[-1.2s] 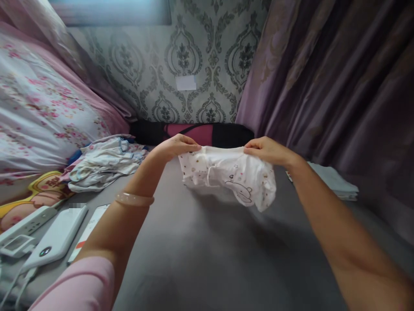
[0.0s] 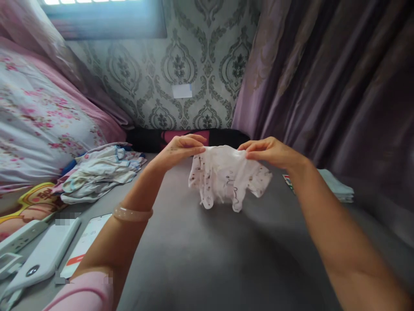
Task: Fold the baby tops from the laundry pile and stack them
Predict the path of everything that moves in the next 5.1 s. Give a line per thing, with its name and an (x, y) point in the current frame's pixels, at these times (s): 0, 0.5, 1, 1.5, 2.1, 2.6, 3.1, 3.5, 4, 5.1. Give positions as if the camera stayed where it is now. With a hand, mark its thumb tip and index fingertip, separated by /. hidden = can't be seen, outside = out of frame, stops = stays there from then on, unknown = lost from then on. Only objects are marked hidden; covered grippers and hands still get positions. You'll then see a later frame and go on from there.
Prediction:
white baby top with hippo print: (224, 175) (217, 169) (224, 171) (222, 164) (224, 221) (215, 254) (218, 222) (217, 208) (215, 201) (215, 199)
left hand: (206, 149)/(206, 148) (205, 136)/(206, 137) (211, 140)/(211, 141) (203, 136)/(203, 138) (177, 159)/(185, 149) (198, 183)/(198, 186) (203, 184)/(199, 187) (202, 175)/(198, 178) (201, 173)/(197, 174) (243, 187)/(240, 181)
right hand: (244, 154)/(243, 156) (245, 144)/(243, 144) (246, 140)/(244, 142) (246, 137)/(246, 139) (291, 167)/(289, 163) (242, 185)/(243, 189) (232, 187)/(233, 188) (228, 178)/(230, 180) (227, 172)/(231, 176) (273, 183)/(272, 184)

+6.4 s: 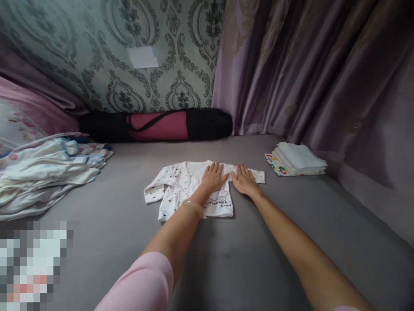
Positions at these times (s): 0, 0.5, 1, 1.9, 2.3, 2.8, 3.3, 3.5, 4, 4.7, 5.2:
left hand: (228, 175)/(222, 165) (227, 174)/(222, 166) (142, 188)/(140, 189) (131, 179)/(139, 179) (132, 174)/(128, 181) (128, 172)/(124, 171) (129, 175)/(125, 174) (131, 174)/(132, 173) (159, 168)/(144, 173) (138, 172)/(117, 177) (129, 174)/(125, 172)
right hand: (233, 173)/(239, 167) (252, 175)/(257, 169) (225, 163)/(224, 159) (173, 172)/(173, 165) (172, 172)/(174, 165) (169, 173)/(174, 165) (169, 173)/(169, 166) (169, 173)/(171, 165) (169, 173)/(170, 165) (170, 173)/(173, 164) (178, 161)/(177, 156)

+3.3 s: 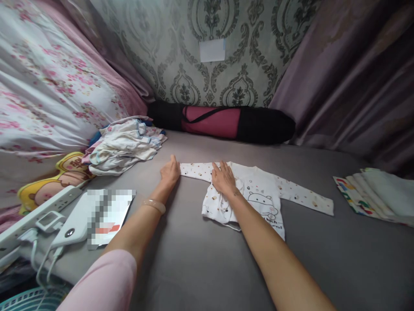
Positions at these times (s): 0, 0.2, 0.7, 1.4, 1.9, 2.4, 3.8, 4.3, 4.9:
left hand: (178, 163)/(174, 161) (180, 163)/(180, 161) (204, 163)/(189, 164) (185, 162)/(167, 161) (180, 163)/(176, 159) (231, 207)/(228, 206) (246, 206)/(249, 210) (228, 207)/(231, 208) (216, 201)/(212, 206)
right hand: (213, 171)/(214, 163) (214, 170)/(216, 163) (214, 171)/(215, 163) (214, 171)/(217, 163) (228, 162)/(225, 156) (234, 216)/(238, 212) (251, 195)/(245, 190) (242, 208)/(238, 211) (234, 175)/(235, 177)

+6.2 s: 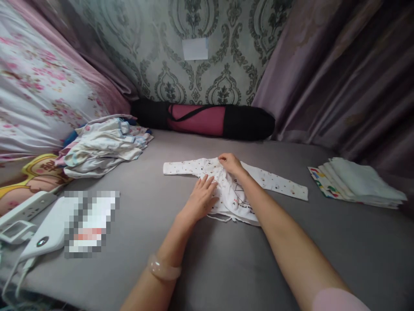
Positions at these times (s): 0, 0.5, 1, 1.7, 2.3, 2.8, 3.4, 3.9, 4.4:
white baby top with hippo print: (227, 188) (230, 189) (231, 188) (236, 189) (233, 188) stops
left hand: (218, 197)/(219, 186) (222, 200)/(219, 188) (226, 170)/(231, 170) unknown
right hand: (221, 161)/(218, 159) (228, 158)/(224, 158) (220, 195)/(223, 192) (235, 198)/(230, 198) (231, 201)/(224, 199) (227, 210)/(221, 202) (240, 208)/(239, 214) (262, 229)/(261, 209) (267, 226)/(263, 214)

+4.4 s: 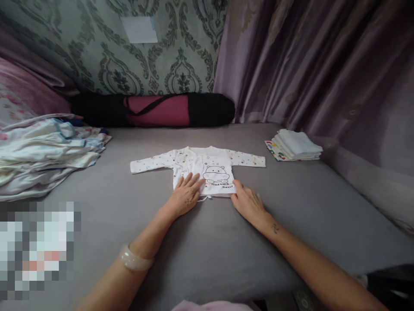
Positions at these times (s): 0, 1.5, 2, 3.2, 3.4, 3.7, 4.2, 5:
left hand: (198, 190)/(204, 180) (242, 230)/(243, 210) (178, 203)/(180, 197) (170, 200)/(182, 195) (167, 202)/(179, 199) (168, 203)/(176, 197) (167, 195)/(170, 196) (169, 187)/(165, 189)
right hand: (237, 193)/(234, 186) (212, 175)/(210, 164) (217, 207)/(208, 192) (189, 180)/(189, 166) (189, 181)/(189, 168) (188, 180)/(186, 167) (176, 193)/(178, 197) (188, 172)/(190, 179)

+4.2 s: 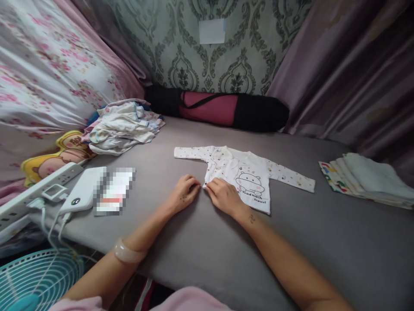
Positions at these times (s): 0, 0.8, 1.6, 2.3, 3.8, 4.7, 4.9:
left hand: (199, 186)/(201, 187) (204, 179)/(199, 180) (229, 158)/(235, 151) (223, 182)/(221, 169) (261, 167)/(259, 164) (272, 178)/(266, 161) (273, 180)/(268, 161)
right hand: (208, 187)/(209, 191) (225, 171)/(223, 178) (213, 205)/(211, 203) (226, 181)/(229, 169) (313, 182)/(314, 180) (312, 158)/(313, 161) (295, 153)/(296, 153)

